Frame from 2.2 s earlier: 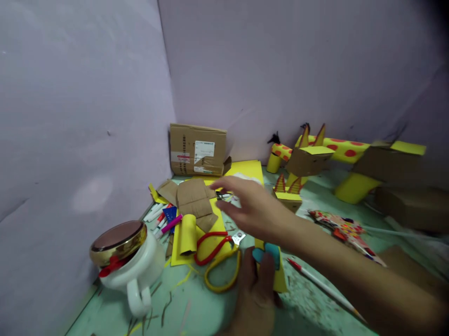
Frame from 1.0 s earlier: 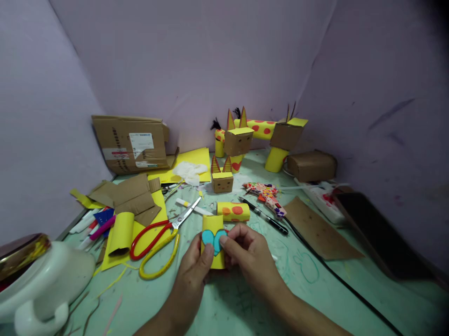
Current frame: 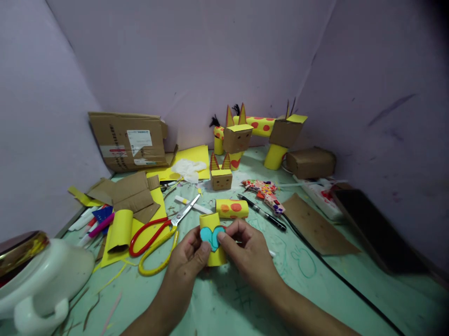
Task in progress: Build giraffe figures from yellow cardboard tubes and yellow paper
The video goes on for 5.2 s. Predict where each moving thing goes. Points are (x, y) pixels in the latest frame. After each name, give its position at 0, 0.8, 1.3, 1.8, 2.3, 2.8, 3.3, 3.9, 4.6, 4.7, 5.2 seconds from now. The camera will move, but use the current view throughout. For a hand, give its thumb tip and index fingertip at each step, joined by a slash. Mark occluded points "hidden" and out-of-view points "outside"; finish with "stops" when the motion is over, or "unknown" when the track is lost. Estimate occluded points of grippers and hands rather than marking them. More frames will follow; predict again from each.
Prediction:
yellow cardboard tube: (213, 240) (212, 251) (212, 249) (218, 246) (215, 248) (214, 243) (215, 248) (218, 243) (217, 238) stops
yellow cardboard tube: (121, 231) (121, 231) (121, 231) (121, 231) (121, 231) (121, 231) (121, 231) (121, 231) (125, 218) (141, 212) (186, 243)
blue paper heart: (213, 237) (208, 248) (209, 249) (215, 245) (212, 245) hidden hidden hidden (202, 247) (203, 245) (207, 247)
left hand: (213, 238)/(213, 225) (222, 254)/(215, 234) (221, 250)/(215, 248) (219, 248)/(221, 243) (222, 250)/(217, 252) (213, 254)/(215, 249) (214, 254)/(216, 243) (211, 265)/(211, 234) (128, 219)/(120, 210) (143, 219)/(136, 200) (186, 254)/(188, 234)
right hand: (217, 234)/(225, 243) (211, 247)/(209, 242) (210, 246)/(210, 241) (213, 241)/(215, 240) (210, 243)/(210, 237) (212, 255)/(208, 235) (212, 256)/(208, 238) (216, 252)/(211, 239) (219, 248)/(213, 234) stops

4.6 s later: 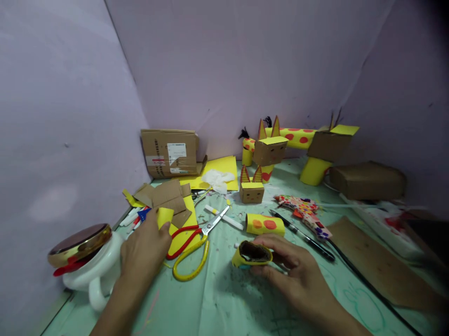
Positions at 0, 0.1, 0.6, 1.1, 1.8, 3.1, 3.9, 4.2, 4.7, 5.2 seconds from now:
yellow cardboard tube: (253, 255) (252, 254) (254, 254) (250, 254) (250, 256) (251, 258) (256, 268) (257, 268) (255, 264) (254, 265)
yellow cardboard tube: (164, 220) (179, 217) (218, 253) (224, 253) (223, 253) (225, 252) (230, 262) (231, 262) (177, 214) (194, 225)
blue paper heart: (237, 261) (238, 259) (241, 262) (245, 266) (244, 269) (247, 268) (256, 265) stops
left hand: (167, 222)/(160, 212) (181, 223)/(174, 205) (219, 265)/(221, 244) (232, 271)/(231, 252) (232, 274)/(233, 250) (235, 271)/(233, 242) (239, 254)/(240, 247) (237, 250)/(243, 258) (183, 215)/(177, 205) (198, 225)/(191, 215)

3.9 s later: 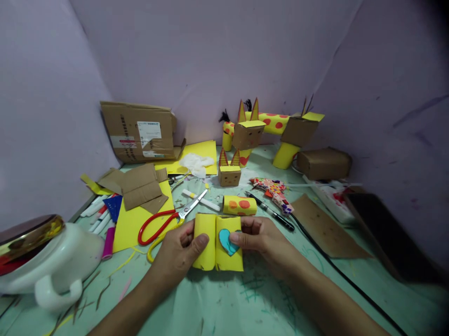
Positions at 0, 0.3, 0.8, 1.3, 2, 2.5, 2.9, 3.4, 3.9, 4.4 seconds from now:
yellow cardboard tube: (229, 244) (230, 244) (229, 241) (228, 242) (226, 242) (226, 244) (226, 243) (224, 243) (224, 248) (223, 252)
yellow cardboard tube: (205, 242) (206, 242) (149, 201) (168, 210) (162, 214) (153, 204) stops
blue paper heart: (229, 242) (229, 241) (228, 240) (227, 241) (226, 242) (225, 244) (225, 244) (224, 249) stops
left hand: (213, 233)/(215, 227) (211, 230)/(217, 237) (156, 200)/(150, 191) (172, 209)/(166, 200) (165, 209)/(158, 202) (154, 200)/(149, 194) (139, 200)/(124, 185) (204, 246)/(209, 234) (225, 262)/(224, 239) (230, 257)/(226, 247)
right hand: (227, 239)/(219, 228) (227, 239)/(220, 229) (226, 237)/(225, 230) (224, 239)/(222, 233) (222, 240)/(224, 237) (222, 244)/(222, 236) (221, 244)/(220, 236) (223, 250)/(217, 231) (221, 247)/(221, 239) (218, 251)/(214, 241)

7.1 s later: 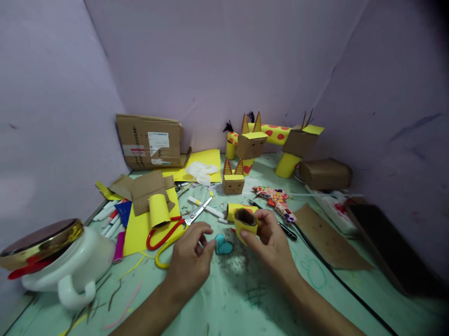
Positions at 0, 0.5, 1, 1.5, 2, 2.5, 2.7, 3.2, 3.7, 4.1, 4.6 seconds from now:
yellow cardboard tube: (246, 225) (236, 245) (265, 266) (261, 269) (262, 270) (260, 271) (261, 270) (259, 263) (260, 264) (260, 267) (260, 268)
yellow cardboard tube: (159, 211) (160, 207) (233, 269) (231, 270) (230, 269) (230, 266) (230, 266) (232, 264) (235, 262) (233, 268) (233, 270)
left hand: (210, 238)/(211, 232) (168, 205)/(151, 199) (244, 287)/(237, 261) (246, 284)/(242, 264) (243, 282)/(240, 264) (233, 285)/(231, 247) (232, 287)/(232, 252) (240, 283)/(236, 262) (247, 279)/(247, 259) (248, 289)/(243, 259) (247, 291)/(242, 265)
right hand: (239, 230)/(252, 221) (227, 262)/(227, 227) (253, 291)/(254, 255) (244, 294)/(242, 265) (244, 291)/(247, 270) (255, 301)/(249, 243) (257, 292)/(250, 244) (257, 281)/(248, 250) (260, 268)/(241, 257) (262, 284)/(243, 253) (261, 288)/(244, 256)

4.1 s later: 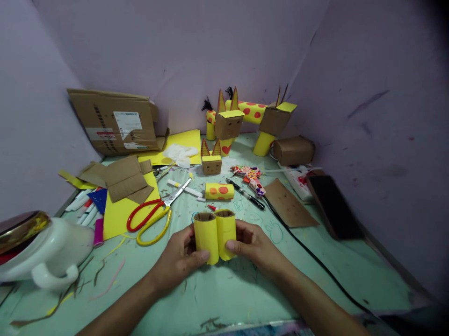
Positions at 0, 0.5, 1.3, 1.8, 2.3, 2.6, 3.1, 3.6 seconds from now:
left hand: (214, 252)/(215, 230) (214, 253)/(214, 235) (210, 255)/(216, 232) (209, 256)/(215, 228) (209, 253)/(213, 224) (210, 254)/(213, 226) (203, 252)/(212, 228) (208, 250)/(210, 229)
right hand: (226, 246)/(214, 225) (225, 250)/(214, 227) (224, 252)/(213, 229) (224, 252)/(214, 228) (223, 250)/(214, 227) (223, 253)/(214, 228) (220, 257)/(215, 235) (219, 252)/(215, 227)

